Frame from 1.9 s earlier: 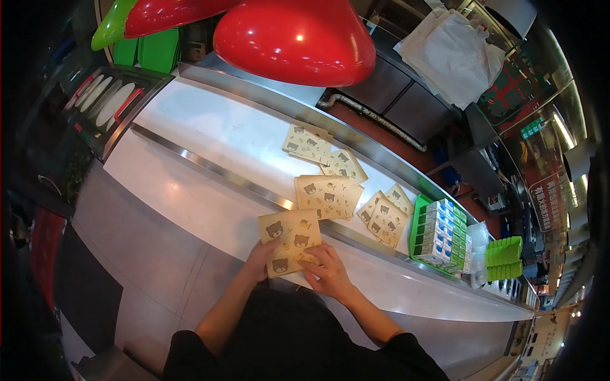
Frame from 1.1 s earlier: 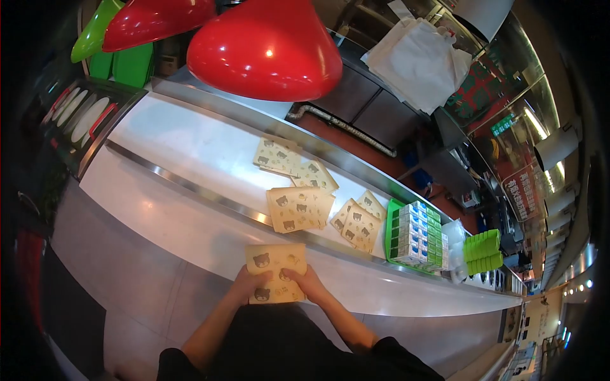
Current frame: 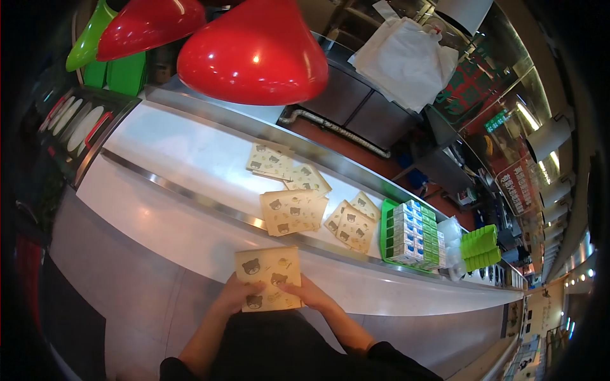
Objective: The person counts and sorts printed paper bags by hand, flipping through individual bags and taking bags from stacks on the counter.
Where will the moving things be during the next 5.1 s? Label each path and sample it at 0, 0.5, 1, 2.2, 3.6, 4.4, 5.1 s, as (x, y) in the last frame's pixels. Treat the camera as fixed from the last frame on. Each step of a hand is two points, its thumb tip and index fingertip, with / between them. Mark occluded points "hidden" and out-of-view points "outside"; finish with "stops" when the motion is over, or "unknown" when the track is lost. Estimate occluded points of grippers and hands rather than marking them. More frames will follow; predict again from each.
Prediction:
right hand: (282, 283)/(276, 269) (286, 279)/(280, 275) (288, 286)/(285, 276) (284, 288)/(288, 267) (293, 289)/(292, 272) (288, 270)/(292, 253) (284, 273)/(289, 252)

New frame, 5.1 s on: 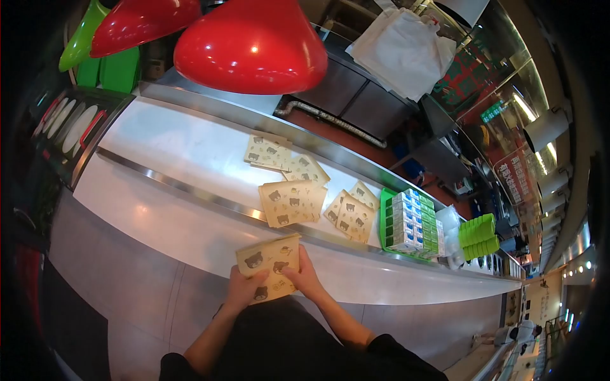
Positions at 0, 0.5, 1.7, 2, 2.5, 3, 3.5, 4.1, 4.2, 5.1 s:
stack of bear-print paper bags: (270, 267) (245, 262) (243, 250) (262, 275) (272, 255) (282, 275) (281, 272) (286, 271) (288, 272) (291, 268)
bear-print paper bag: (285, 203) (285, 203) (271, 229) (272, 242) (272, 255) hidden hidden hidden hidden hidden
left hand: (265, 272)/(265, 265) (242, 266)/(240, 260) (250, 244)/(254, 241) (249, 240)/(259, 236) (261, 254)/(264, 249) (275, 270)/(275, 267) (275, 271)/(274, 264) (281, 275)/(281, 267) (284, 275)/(283, 267) (287, 272)/(286, 267)
right hand: (286, 264)/(291, 242) (285, 234)/(285, 222) (275, 260)/(273, 255) (273, 276)/(272, 271) (291, 269)/(296, 252) (292, 273)/(298, 260) (298, 270)/(303, 252) (306, 271)/(308, 254) (305, 273)/(306, 259) (313, 257)/(308, 253)

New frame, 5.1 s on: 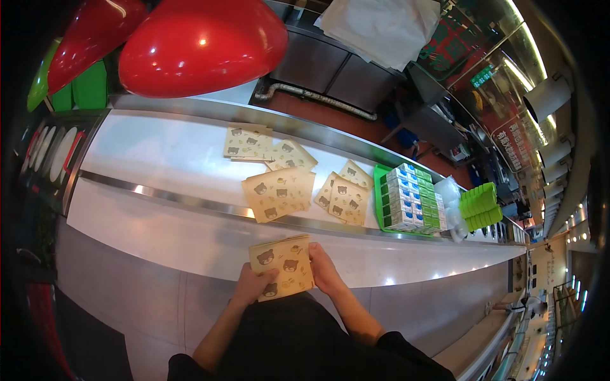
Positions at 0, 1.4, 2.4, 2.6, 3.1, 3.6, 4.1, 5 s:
stack of bear-print paper bags: (282, 267) (241, 265) (237, 256) (251, 277) (265, 256) (276, 264) (275, 276) (259, 280)
bear-print paper bag: (272, 193) (269, 193) (261, 230) (257, 246) (265, 249) (275, 264) hidden hidden
left hand: (278, 271)/(277, 266) (237, 269)/(236, 263) (243, 258)/(242, 248) (241, 249)/(250, 243) (247, 251)/(255, 247) (263, 265)/(267, 259) (270, 280)/(269, 274) (257, 286)/(255, 280)
right hand: (304, 253)/(298, 248) (272, 222)/(266, 210) (269, 257)/(264, 253) (265, 283)/(257, 276) (263, 290)/(256, 283) (308, 242)/(306, 233) (287, 270)/(284, 261) (278, 279)/(279, 258)

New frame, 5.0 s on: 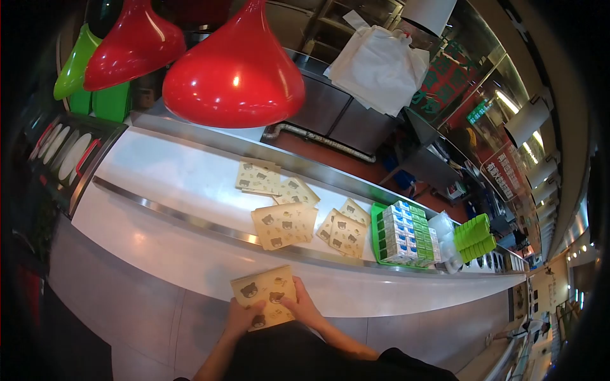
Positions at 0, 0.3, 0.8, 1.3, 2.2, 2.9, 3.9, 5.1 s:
stack of bear-print paper bags: (265, 297) (266, 295) (288, 285) (287, 282) (261, 285) (258, 285) (237, 285) (287, 276)
bear-print paper bag: (278, 226) (278, 226) (278, 226) (278, 226) (278, 226) (278, 226) (277, 223) (294, 265)
left hand: (262, 303)/(261, 298) (263, 300)/(262, 295) (273, 279)/(266, 260) (266, 277)/(257, 259) (199, 276)/(213, 256) (255, 288)/(254, 280) (230, 289)/(229, 282) (270, 263)/(282, 261)
right hand: (283, 297)/(284, 279) (282, 296)/(283, 280) (308, 284)/(310, 271) (310, 282)/(312, 269) (282, 290)/(285, 270) (282, 282)/(283, 263) (281, 248)/(274, 239) (287, 299)/(285, 292)

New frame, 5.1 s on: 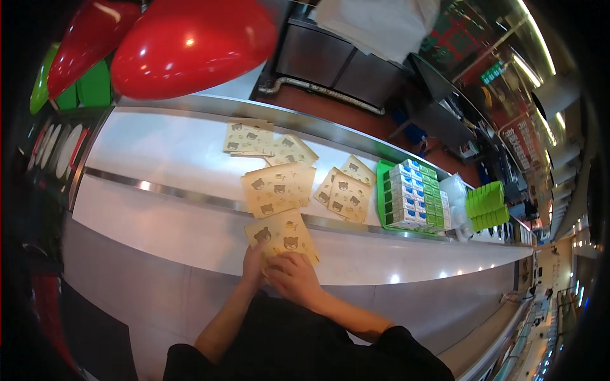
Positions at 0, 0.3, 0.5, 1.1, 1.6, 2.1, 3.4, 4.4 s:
stack of bear-print paper bags: (276, 250) (320, 255) (345, 265) (359, 271) (349, 270) (329, 272) (249, 254) (221, 271)
bear-print paper bag: (282, 239) (327, 255) (355, 265) hidden hidden hidden hidden hidden
left hand: (257, 237)/(272, 233) (306, 249)/(311, 244) (335, 261)/(331, 256) (361, 273)/(354, 265) (348, 266)/(339, 262) (324, 267)/(319, 264) (244, 261)/(243, 250) (215, 280)/(213, 267)
right hand: (273, 279)/(270, 272) (343, 265)/(354, 249) (362, 265)/(359, 251) (370, 269)/(366, 255) (358, 268)/(352, 256) (339, 259)/(336, 249) (262, 253)/(265, 230) (273, 208)/(269, 203)

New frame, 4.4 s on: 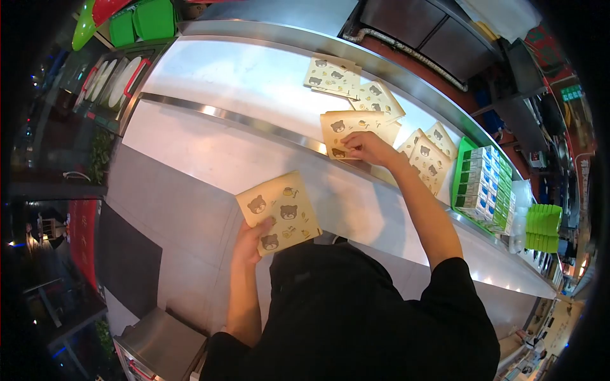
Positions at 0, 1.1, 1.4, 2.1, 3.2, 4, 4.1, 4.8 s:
stack of bear-print paper bags: (279, 212) (353, 233) (389, 239) (413, 249) (310, 219) (306, 178) (306, 176) (321, 190)
bear-print paper bag: (347, 132) (344, 229) (376, 234) hidden hidden hidden hidden hidden
bear-print paper bag: hidden (350, 134) (350, 134) (350, 134) (350, 134) (350, 133) (349, 134) (326, 183)
left hand: (270, 221)/(271, 206) (341, 235)/(338, 223) (383, 240)/(379, 230) (413, 251)/(409, 244) (308, 227)/(300, 217) (301, 181)/(301, 174) (300, 178)/(300, 171) (294, 168)/(322, 168)
right hand: (352, 155)/(348, 149) (389, 251)/(398, 241) (405, 231)/(400, 214) (428, 246)/(423, 231) (353, 177)/(354, 163) (343, 151)/(337, 133) (348, 149)/(343, 133) (323, 216)/(319, 205)

